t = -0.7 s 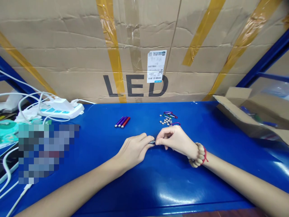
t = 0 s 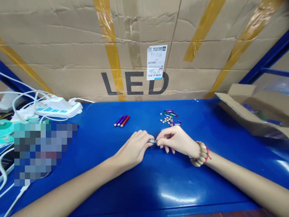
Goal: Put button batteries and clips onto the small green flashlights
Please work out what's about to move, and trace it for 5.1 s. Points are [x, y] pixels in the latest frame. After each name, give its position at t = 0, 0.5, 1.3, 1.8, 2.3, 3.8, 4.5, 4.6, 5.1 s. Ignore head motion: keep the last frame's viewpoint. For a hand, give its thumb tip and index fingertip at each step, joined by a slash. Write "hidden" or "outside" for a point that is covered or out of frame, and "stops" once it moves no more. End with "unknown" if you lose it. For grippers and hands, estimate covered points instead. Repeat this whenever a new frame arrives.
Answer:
left hand: [151, 141]/[153, 145] [151, 143]/[152, 146] [151, 145]/[153, 148] [150, 145]/[151, 149] [152, 143]/[154, 142] [149, 138]/[154, 138] [150, 138]/[155, 138] [151, 139]/[155, 139] [152, 145]/[157, 144]
right hand: [153, 143]/[156, 144] [152, 144]/[157, 151] [154, 143]/[160, 151] [150, 144]/[161, 155] [151, 139]/[160, 151] [158, 138]/[155, 137] [157, 138]/[156, 137] [157, 139]/[157, 138] [154, 144]/[157, 145]

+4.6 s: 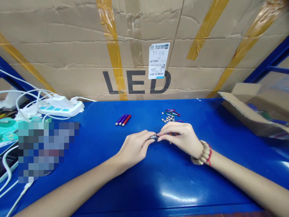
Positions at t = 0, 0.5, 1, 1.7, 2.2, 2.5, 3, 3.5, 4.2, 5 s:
small green flashlight: [152, 137] [153, 143] [152, 141] [149, 136] [150, 141] [150, 142] [151, 141] [149, 136] stops
left hand: [153, 138]/[157, 138] [154, 145]/[159, 144] [153, 142]/[159, 140] [151, 137]/[156, 136] [153, 143]/[157, 144] [152, 144]/[156, 145] [153, 143]/[158, 143] [152, 137]/[153, 135] stops
right hand: [159, 138]/[158, 138] [156, 144]/[158, 144] [154, 143]/[158, 144] [157, 140]/[157, 137] [157, 141]/[158, 141] [156, 143]/[158, 144] [154, 144]/[158, 142] [169, 115]/[173, 117] [172, 117]/[171, 117] [171, 117]/[169, 113]

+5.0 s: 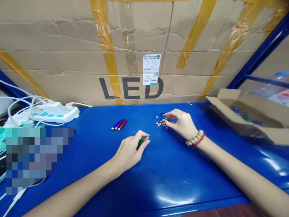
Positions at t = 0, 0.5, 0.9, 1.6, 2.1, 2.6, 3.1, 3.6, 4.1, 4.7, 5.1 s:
small green flashlight: [143, 140] [143, 139] [143, 138] [147, 146] [147, 144] [147, 140] [147, 141] [146, 144] [146, 146] [145, 142] [144, 143]
silver button battery: [164, 120] [155, 128] [153, 136] [153, 146] [152, 143] [152, 140] [151, 141] hidden hidden hidden hidden
left hand: [148, 141]/[148, 138] [148, 139]/[150, 136] [147, 139]/[150, 135] [149, 147]/[152, 151] [148, 145]/[154, 144] [147, 141]/[152, 141] [147, 142]/[152, 142] [148, 146]/[149, 147] [148, 147]/[147, 150] [149, 143]/[149, 139] [150, 143]/[150, 139]
right hand: [165, 120]/[163, 117] [155, 131]/[152, 128] [154, 138]/[149, 135] [150, 149]/[155, 147] [148, 146]/[154, 148] [155, 140]/[154, 139] [153, 142]/[153, 141] [152, 145]/[153, 144] [148, 145]/[151, 147] [164, 118]/[166, 119] [167, 120]/[169, 118]

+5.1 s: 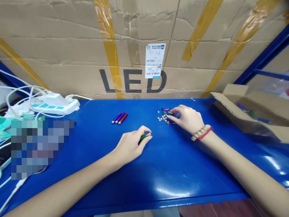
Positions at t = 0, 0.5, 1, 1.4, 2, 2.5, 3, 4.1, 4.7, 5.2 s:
silver button battery: hidden hidden hidden [165, 117] [163, 119] [154, 133] [155, 137] [152, 132] hidden hidden
left hand: [150, 137]/[150, 133] [151, 137]/[151, 134] [151, 138]/[150, 135] [150, 135]/[150, 135] [148, 134]/[148, 133] [150, 137]/[152, 137] [151, 139]/[154, 140] [147, 134]/[152, 133] [149, 139]/[148, 143] [149, 138]/[154, 137]
right hand: [169, 115]/[171, 113] [170, 119]/[169, 118] [166, 118]/[165, 117] [166, 116]/[165, 116] [161, 127]/[161, 122] [153, 134]/[148, 122] [153, 139]/[156, 138] [152, 136]/[153, 129] [154, 138]/[154, 141] [150, 138]/[153, 141]

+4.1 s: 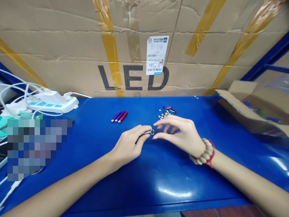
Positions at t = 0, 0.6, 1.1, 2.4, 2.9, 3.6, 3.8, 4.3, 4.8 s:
small green flashlight: [148, 133] [147, 140] [149, 138] [147, 137] [144, 132] [144, 133] [144, 133] [147, 137] [152, 145]
silver button battery: hidden hidden hidden hidden hidden [169, 111] [175, 102] [155, 134] [156, 144]
left hand: [148, 134]/[153, 132] [150, 140]/[149, 143] [150, 138]/[155, 137] [150, 138]/[149, 140] [149, 134]/[149, 130] [149, 134]/[149, 130] [150, 134]/[149, 130] [150, 138]/[149, 138] [152, 145]/[150, 151]
right hand: [154, 136]/[154, 128] [155, 138]/[155, 141] [151, 138]/[154, 141] [152, 134]/[155, 138] [174, 109]/[175, 112] [171, 112]/[169, 110] [174, 105]/[173, 103] [156, 135]/[152, 134] [154, 150]/[157, 145]

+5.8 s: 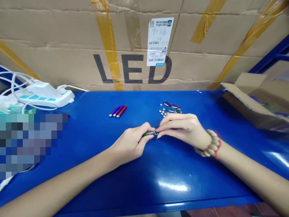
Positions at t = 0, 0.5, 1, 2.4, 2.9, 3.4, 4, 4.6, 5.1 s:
small green flashlight: [149, 134] [149, 141] [147, 135] [146, 130] [150, 131] [151, 137] [150, 135] [150, 131] [151, 137]
silver button battery: hidden hidden hidden [157, 126] [156, 130] [156, 138] [156, 134] [155, 130] hidden
left hand: [151, 135]/[154, 136] [152, 143]/[150, 145] [151, 137]/[150, 137] [150, 132]/[151, 127] [151, 133]/[155, 133] [152, 138]/[156, 139] [152, 137]/[157, 136] [152, 133]/[156, 134] [152, 139]/[154, 141]
right hand: [160, 135]/[158, 134] [157, 141]/[159, 143] [152, 132]/[155, 135] [159, 124]/[157, 125] [156, 130]/[158, 130] [154, 139]/[159, 138] [152, 139]/[156, 139] [158, 134]/[156, 128] [158, 137]/[158, 138]

